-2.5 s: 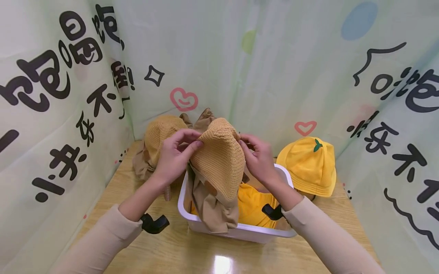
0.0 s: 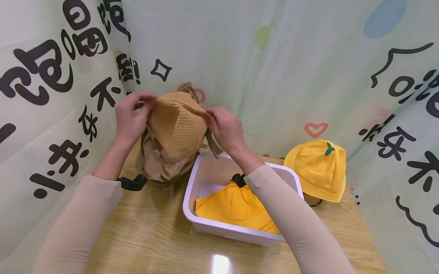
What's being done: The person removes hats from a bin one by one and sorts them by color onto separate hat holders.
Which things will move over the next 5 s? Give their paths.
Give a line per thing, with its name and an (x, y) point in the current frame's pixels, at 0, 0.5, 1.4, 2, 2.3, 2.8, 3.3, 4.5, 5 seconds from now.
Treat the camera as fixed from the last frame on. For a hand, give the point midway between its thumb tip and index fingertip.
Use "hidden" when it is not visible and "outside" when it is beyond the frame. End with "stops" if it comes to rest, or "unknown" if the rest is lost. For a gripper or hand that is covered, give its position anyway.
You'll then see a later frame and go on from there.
left hand: (164, 100) (163, 105) (199, 120) (175, 109) (156, 122) (156, 118) (158, 117) (166, 129) (165, 126)
right hand: (213, 114) (209, 119) (207, 120) (205, 130) (204, 131) (208, 130) (206, 131) (201, 132) (206, 137)

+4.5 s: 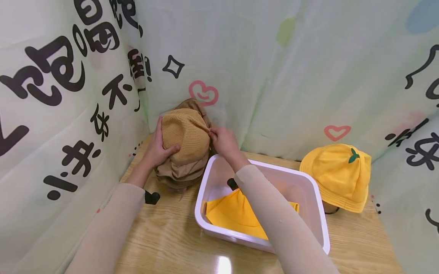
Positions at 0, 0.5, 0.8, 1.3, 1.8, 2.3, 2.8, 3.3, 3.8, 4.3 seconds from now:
left hand: (178, 129) (177, 125) (175, 129) (197, 123) (196, 128) (195, 130) (194, 130) (197, 136) (222, 179) (236, 200)
right hand: (214, 133) (219, 137) (219, 139) (209, 123) (197, 133) (198, 135) (199, 136) (235, 144) (257, 175) (266, 190)

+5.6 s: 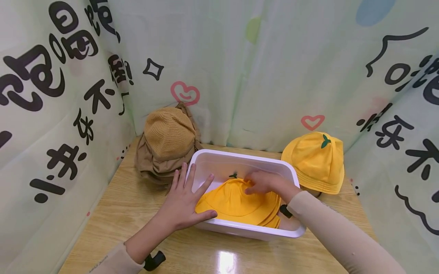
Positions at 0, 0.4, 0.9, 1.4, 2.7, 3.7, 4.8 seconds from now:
yellow bucket hat with green sprout: (239, 202) (239, 202) (238, 202) (238, 203) (236, 195) (247, 173) (294, 156)
right hand: (250, 186) (247, 188) (247, 188) (247, 193) (242, 175) (264, 150) (316, 130)

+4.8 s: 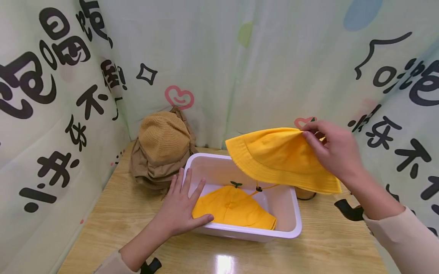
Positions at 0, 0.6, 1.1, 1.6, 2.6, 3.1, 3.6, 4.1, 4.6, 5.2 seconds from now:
yellow bucket hat with green sprout: (285, 159) (314, 160) (336, 165) (359, 171) (371, 170) (376, 170) (375, 147) (337, 153) (328, 156) (319, 159)
right hand: (308, 132) (345, 133) (374, 139) (400, 144) unknown

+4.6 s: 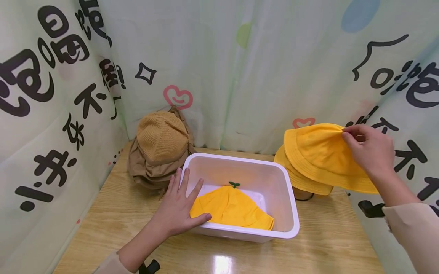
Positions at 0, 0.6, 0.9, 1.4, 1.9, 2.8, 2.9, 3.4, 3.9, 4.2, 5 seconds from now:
yellow bucket hat with green sprout: (326, 156) (317, 159) (315, 159) (314, 157) (309, 159) (308, 160) (307, 160) (307, 160) (308, 160) stops
right hand: (348, 131) (337, 138) (334, 137) (330, 132) (325, 135) (329, 141) (328, 141) (328, 137) (332, 137) (336, 146) (329, 153)

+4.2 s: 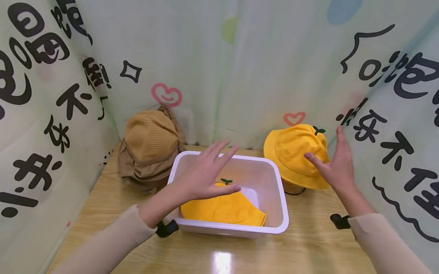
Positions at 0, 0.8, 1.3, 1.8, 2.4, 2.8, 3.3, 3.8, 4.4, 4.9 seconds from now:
left hand: (244, 166) (294, 144) (304, 148) (310, 146) (300, 149) (305, 147) (303, 151) (302, 151) (292, 139) (271, 145)
right hand: (325, 140) (318, 148) (314, 148) (312, 149) (310, 154) (315, 147) (311, 149) (308, 155) (309, 153) (292, 151)

